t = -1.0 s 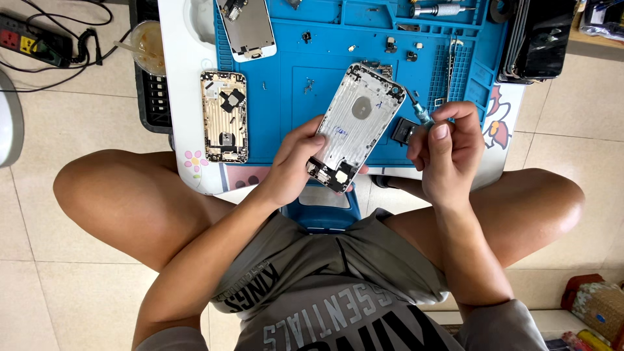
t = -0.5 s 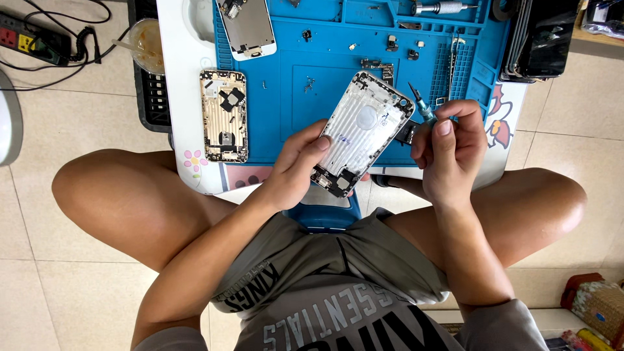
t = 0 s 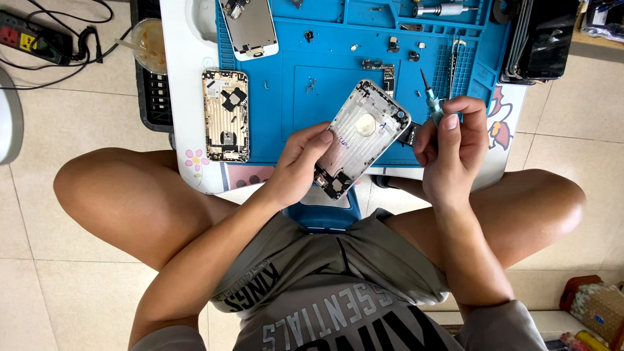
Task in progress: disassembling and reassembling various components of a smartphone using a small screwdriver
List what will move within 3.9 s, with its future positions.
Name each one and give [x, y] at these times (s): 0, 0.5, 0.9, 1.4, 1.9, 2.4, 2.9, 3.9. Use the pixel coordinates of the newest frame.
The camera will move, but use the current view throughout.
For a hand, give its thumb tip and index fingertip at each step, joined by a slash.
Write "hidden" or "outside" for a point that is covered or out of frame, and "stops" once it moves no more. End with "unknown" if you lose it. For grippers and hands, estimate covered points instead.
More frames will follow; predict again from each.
silver phone back housing: [358, 138] [362, 162] [355, 163] [356, 145] [357, 146] [329, 123] [322, 126] [339, 143]
small blue screwdriver: [434, 105] [432, 103] [421, 112] [419, 110] [406, 112] [383, 119] [377, 122] [410, 110]
left hand: [330, 135]/[351, 147] [341, 147]/[353, 165] [318, 126]/[362, 122] [330, 145]/[348, 117] [339, 153]/[343, 133] [323, 141]/[310, 134] [319, 142]/[297, 128] [352, 184]/[339, 107]
right hand: [456, 120]/[448, 110] [417, 165]/[402, 110] [389, 172]/[387, 148] [379, 146]/[389, 123] [382, 127]/[387, 110] [354, 141]/[350, 138] [345, 150]/[347, 140] [370, 136]/[370, 132]

